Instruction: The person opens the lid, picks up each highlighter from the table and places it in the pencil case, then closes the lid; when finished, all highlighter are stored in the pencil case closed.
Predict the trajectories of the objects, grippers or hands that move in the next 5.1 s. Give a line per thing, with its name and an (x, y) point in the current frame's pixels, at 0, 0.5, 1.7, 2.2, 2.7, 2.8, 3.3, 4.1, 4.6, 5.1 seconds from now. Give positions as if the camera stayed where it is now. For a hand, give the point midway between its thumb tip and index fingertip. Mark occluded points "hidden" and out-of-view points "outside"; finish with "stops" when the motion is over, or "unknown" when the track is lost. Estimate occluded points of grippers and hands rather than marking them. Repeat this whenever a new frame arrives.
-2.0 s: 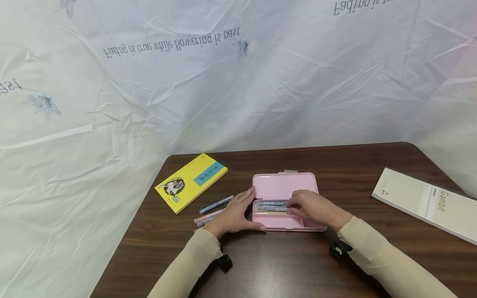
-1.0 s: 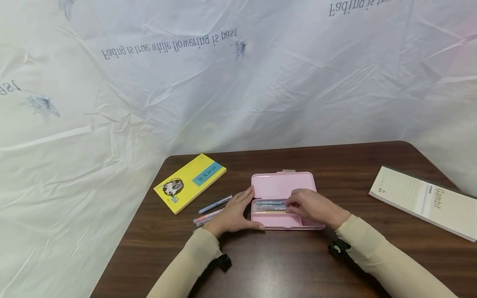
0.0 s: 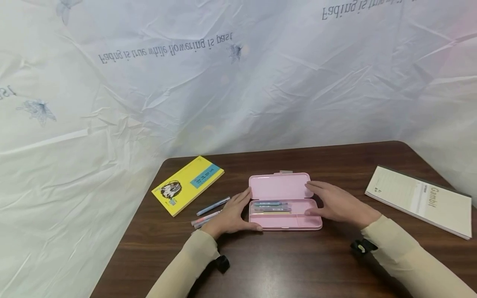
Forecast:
purple and pink highlighter: (200, 225) (200, 225) (200, 225) (200, 225) (200, 225) (200, 225) (214, 225) (214, 225) (234, 209) (257, 205)
right hand: (308, 201) (312, 209) stops

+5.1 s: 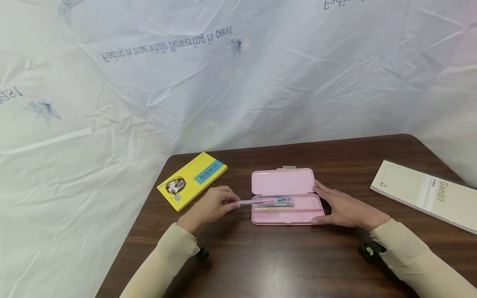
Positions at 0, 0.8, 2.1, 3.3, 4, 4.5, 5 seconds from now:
purple and pink highlighter: (256, 201) (271, 211) (275, 215) stops
left hand: (241, 208) (257, 214) (262, 219) (213, 211) (203, 222) stops

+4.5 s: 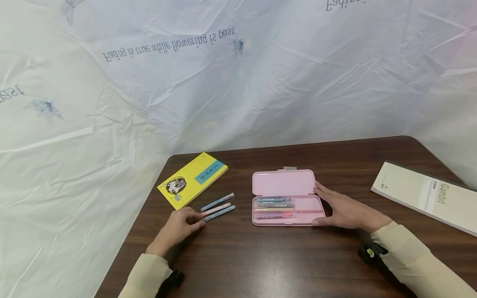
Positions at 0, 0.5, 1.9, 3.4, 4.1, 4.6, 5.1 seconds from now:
light blue highlighter: (219, 213) (220, 213) (241, 200) (281, 216) (280, 218) stops
left hand: (205, 223) (205, 225) (226, 210) (264, 221) (265, 221) (265, 221) (259, 216)

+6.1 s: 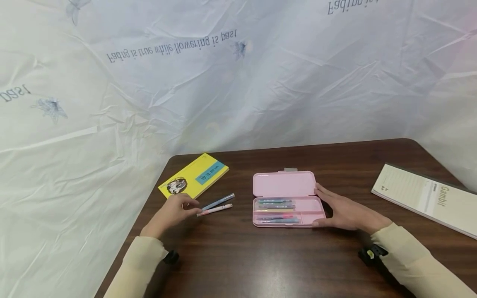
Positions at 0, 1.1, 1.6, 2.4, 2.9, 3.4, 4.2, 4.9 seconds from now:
pink and white highlighter: (215, 209) (216, 209) (216, 208) (237, 188) (265, 193) (275, 207) (280, 217) (279, 218)
left hand: (200, 211) (202, 217) (203, 217) (223, 198) (248, 200) (261, 210) (266, 221) (266, 222)

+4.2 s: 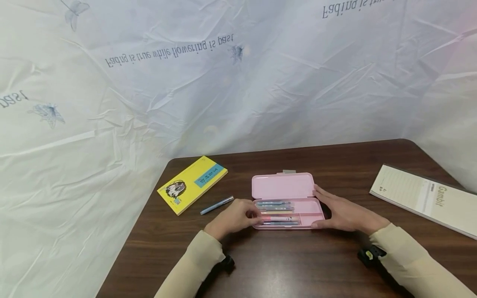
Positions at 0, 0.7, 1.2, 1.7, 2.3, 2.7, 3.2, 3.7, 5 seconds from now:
blue highlighter: (217, 205) (217, 205) (217, 205) (217, 205) (217, 205) (217, 206) (218, 205) (217, 203) (264, 197)
left hand: (264, 223) (265, 223) (265, 223) (247, 213) (204, 210) (204, 213) (205, 214) (205, 213) (251, 202)

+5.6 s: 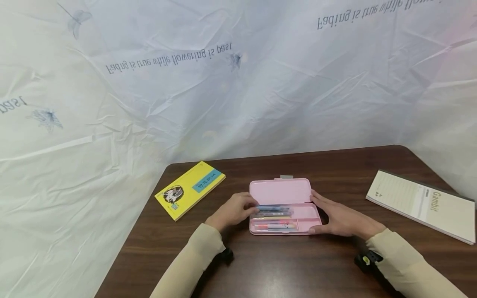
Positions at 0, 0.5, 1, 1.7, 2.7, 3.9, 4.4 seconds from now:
pink pencil case: (283, 205) (283, 205) (283, 205) (283, 205) (284, 205) (285, 215) (284, 217)
left hand: (261, 211) (261, 211) (261, 211) (260, 208) (256, 184) (258, 202) (266, 216)

